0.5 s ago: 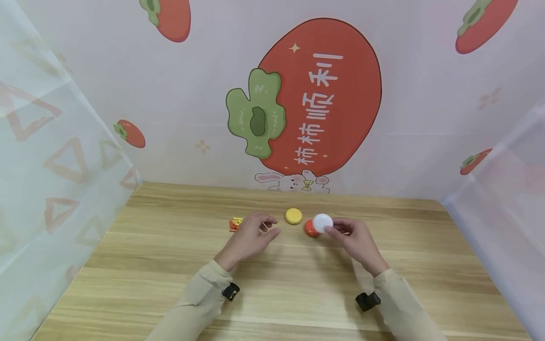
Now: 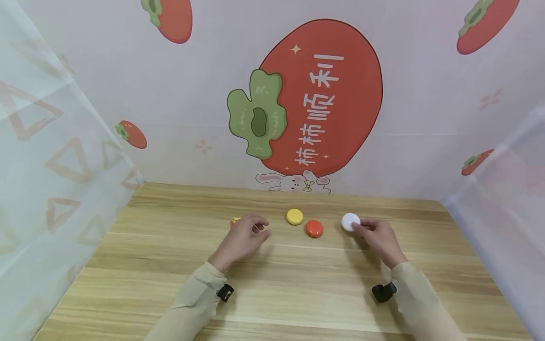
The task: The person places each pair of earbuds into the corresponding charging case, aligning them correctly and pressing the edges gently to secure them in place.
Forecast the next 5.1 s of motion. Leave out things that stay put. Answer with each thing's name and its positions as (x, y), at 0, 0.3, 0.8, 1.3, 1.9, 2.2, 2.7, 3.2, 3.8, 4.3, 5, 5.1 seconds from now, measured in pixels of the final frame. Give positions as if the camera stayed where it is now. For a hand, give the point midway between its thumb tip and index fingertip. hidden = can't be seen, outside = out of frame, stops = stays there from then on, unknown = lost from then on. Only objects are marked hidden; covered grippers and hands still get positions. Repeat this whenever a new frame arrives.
white earbud charging case: (351, 223) (360, 223) (366, 222) stops
left hand: (269, 230) (265, 229) (263, 229) (265, 229) (261, 226) (256, 224) (252, 225) (252, 224) (261, 227) (264, 228) (274, 228) (275, 227)
right hand: (355, 225) (365, 227) (369, 227) (369, 231) (370, 230) (357, 230) (333, 229) (319, 227) (315, 231) (313, 234) (310, 231) (309, 231)

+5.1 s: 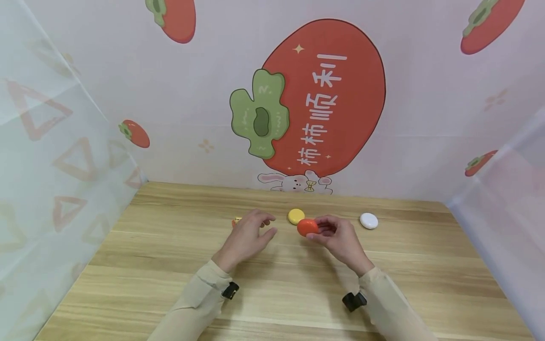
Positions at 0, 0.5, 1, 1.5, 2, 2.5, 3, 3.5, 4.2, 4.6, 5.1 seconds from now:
left hand: (276, 227) (282, 226) (290, 225) (296, 230) (295, 229) (295, 224) (294, 221) (293, 219) (246, 215) (239, 220) (241, 229)

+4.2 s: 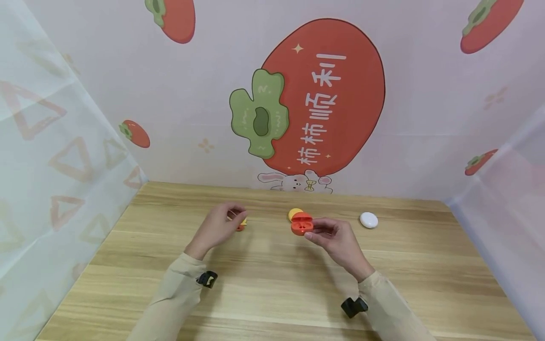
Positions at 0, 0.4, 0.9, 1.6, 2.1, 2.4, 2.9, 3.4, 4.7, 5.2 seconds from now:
red earbud: hidden hidden hidden hidden hidden hidden (257, 224) (269, 220) (296, 220) (297, 221)
left hand: (246, 214) (240, 220) (241, 228) (239, 230) (241, 235) (248, 233) (258, 227) (269, 219) (299, 225) (298, 223)

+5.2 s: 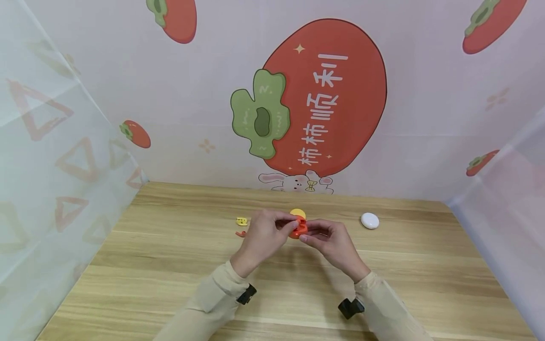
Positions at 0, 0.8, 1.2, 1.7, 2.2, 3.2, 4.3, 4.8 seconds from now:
red earbud charging case: (299, 228) (303, 227) (303, 228) (300, 229) (301, 229) (300, 230) (299, 217) (298, 217)
red earbud: (241, 234) (241, 234) (241, 234) (241, 234) hidden hidden (253, 229) (268, 213)
left hand: (300, 224) (304, 228) (302, 230) (294, 226) (260, 221) (237, 237) (253, 232) (272, 216)
right hand: (300, 234) (300, 235) (300, 235) (303, 235) (307, 235) (304, 237) (304, 223) (303, 223)

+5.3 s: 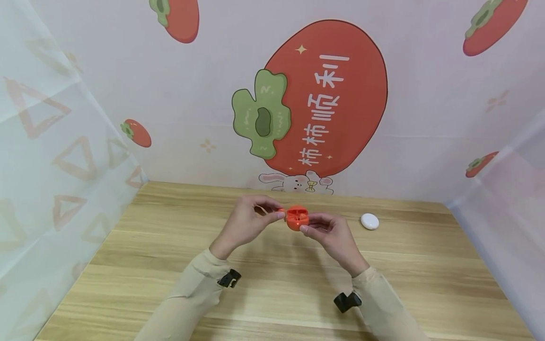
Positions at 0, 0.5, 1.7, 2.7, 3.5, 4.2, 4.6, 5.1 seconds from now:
left hand: (284, 214) (288, 215) (293, 219) (289, 218) (288, 215) (290, 217) (293, 218) (295, 219)

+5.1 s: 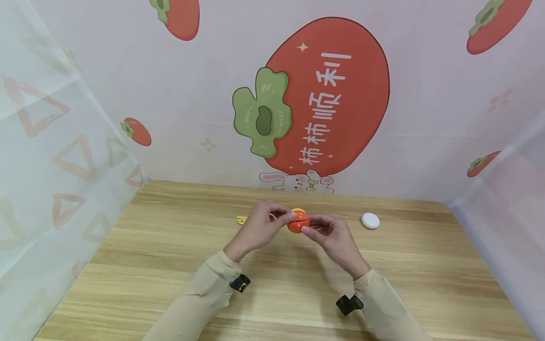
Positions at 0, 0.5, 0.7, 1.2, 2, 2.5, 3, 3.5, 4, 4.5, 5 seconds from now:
red earbud charging case: (299, 223) (303, 225) (311, 224) (335, 222) (341, 219) stops
left hand: (295, 218) (294, 220) (283, 220) (264, 217) (248, 219) (246, 223) (249, 231) (259, 244) (265, 251) stops
right hand: (302, 225) (307, 227) (315, 227) (340, 224) (347, 223) (348, 222) (350, 223) (317, 224) (303, 216) stops

